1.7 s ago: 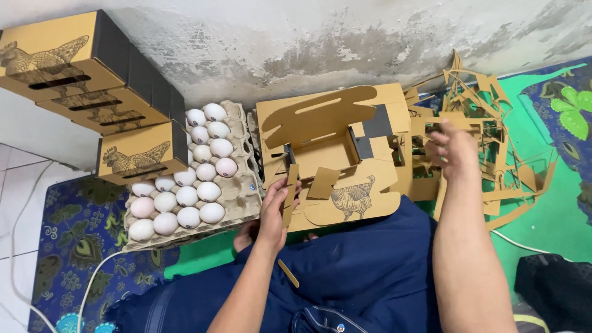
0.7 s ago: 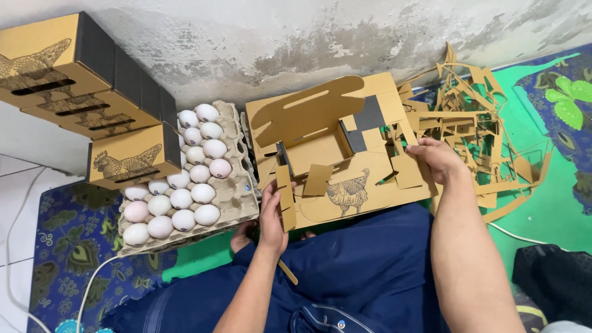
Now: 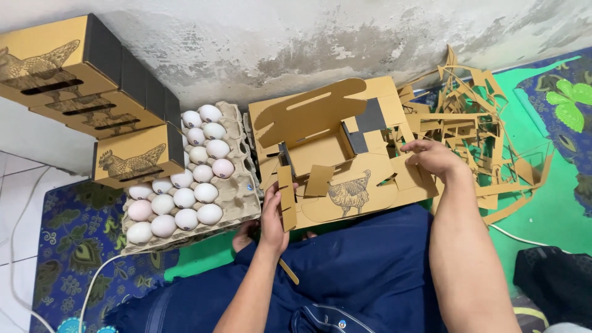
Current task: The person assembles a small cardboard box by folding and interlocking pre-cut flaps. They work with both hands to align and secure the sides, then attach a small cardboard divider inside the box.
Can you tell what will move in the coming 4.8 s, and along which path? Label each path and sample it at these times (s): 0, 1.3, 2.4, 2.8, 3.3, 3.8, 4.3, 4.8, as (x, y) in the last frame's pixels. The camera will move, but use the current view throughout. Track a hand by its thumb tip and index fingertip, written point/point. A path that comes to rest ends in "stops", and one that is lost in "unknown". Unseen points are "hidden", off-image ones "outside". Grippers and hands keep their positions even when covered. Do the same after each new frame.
long slotted cardboard divider strip: (287, 197) (290, 196) (297, 205) (295, 205) (290, 206) stops
short cardboard divider piece: (409, 169) (317, 159) (291, 186) (289, 186) (288, 189) stops
left hand: (279, 193)/(282, 178) (285, 191)/(286, 177) (299, 200)/(285, 178) (295, 200)/(283, 179) (286, 191)/(276, 179) (291, 190)/(274, 176) (289, 190)/(289, 192) (289, 194)/(285, 191)
right hand: (409, 162)/(404, 151) (318, 173)/(326, 137) (300, 185)/(291, 183) (300, 187)/(291, 184) (297, 191)/(288, 189) stops

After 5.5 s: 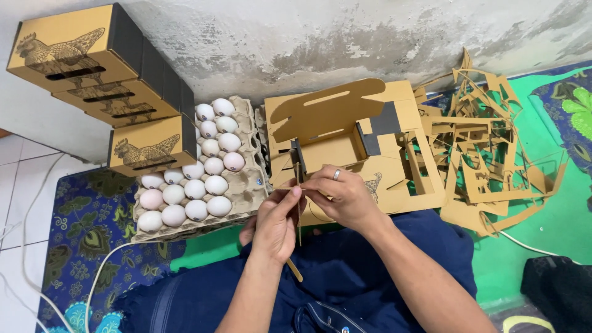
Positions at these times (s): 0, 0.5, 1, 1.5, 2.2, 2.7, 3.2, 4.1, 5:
left hand: (301, 188)/(299, 182) (304, 188)/(301, 185) (303, 190)/(299, 188) (301, 192)/(298, 192) (306, 196)/(301, 185) (312, 200)/(297, 176) (313, 200)/(294, 174) (312, 203)/(271, 168) (303, 190)/(284, 173)

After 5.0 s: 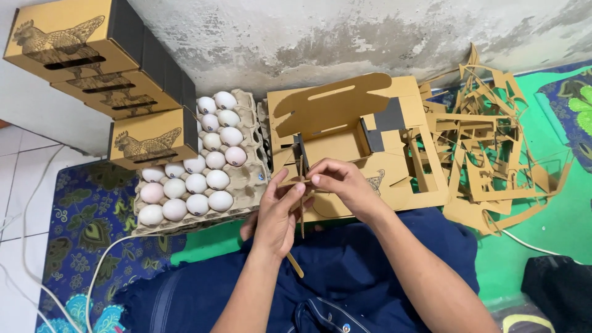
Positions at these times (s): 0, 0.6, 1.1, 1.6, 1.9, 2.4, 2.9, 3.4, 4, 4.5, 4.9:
long slotted cardboard divider strip: (302, 196) (302, 195) (300, 192) (305, 187) (299, 184) (291, 177) (286, 175) (283, 174) (295, 175) stops
short cardboard divider piece: (301, 182) (301, 181) (298, 180) (305, 174) (297, 172) (288, 162) (282, 163) (275, 159) (284, 161) (283, 160) (288, 160)
short cardboard divider piece: hidden hidden hidden (328, 183) (328, 183) (328, 178) (325, 166) (338, 156) (315, 167) (308, 176) (300, 187)
left hand: (306, 187)/(286, 170) (307, 182)/(284, 170) (302, 178)/(280, 168) (309, 193)/(293, 177) (306, 196)/(294, 180) (293, 182)/(284, 171) (288, 178)/(284, 172) (280, 176)/(283, 169) (294, 180)/(297, 172) (291, 179)/(292, 170) (278, 177)/(291, 169)
right hand: (314, 180)/(310, 179) (309, 182)/(311, 179) (305, 188)/(306, 182) (316, 177)/(316, 174) (330, 162)/(328, 157) (341, 170)/(334, 163) (342, 169)/(339, 167) (348, 161)/(344, 157) (324, 173)/(325, 163) (319, 183)/(319, 173) (315, 191)/(311, 187)

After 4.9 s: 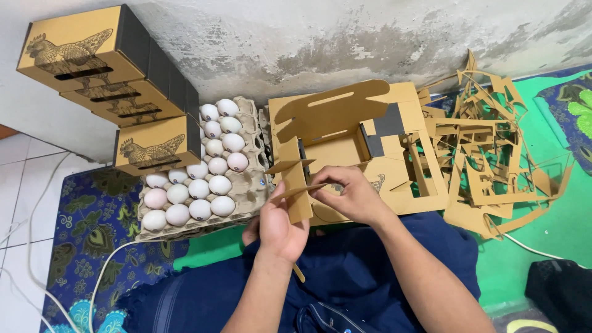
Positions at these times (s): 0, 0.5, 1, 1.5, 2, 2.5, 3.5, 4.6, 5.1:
short cardboard divider piece: (289, 165) (282, 168) (286, 157) (297, 158) (300, 159) (301, 160) (297, 162) stops
left hand: (279, 181)/(292, 174) (281, 194)/(294, 164) (289, 192)/(285, 182) (289, 196)/(287, 181) (290, 196)/(290, 187) (288, 200)/(289, 186) (299, 201)/(290, 175) (300, 188)/(292, 179) (301, 189)/(291, 178)
right hand: (315, 194)/(311, 190) (309, 192)/(306, 194) (311, 189)/(307, 191) (310, 187)/(305, 187) (310, 187)/(307, 187) (311, 188)/(305, 185) (308, 190)/(303, 190) stops

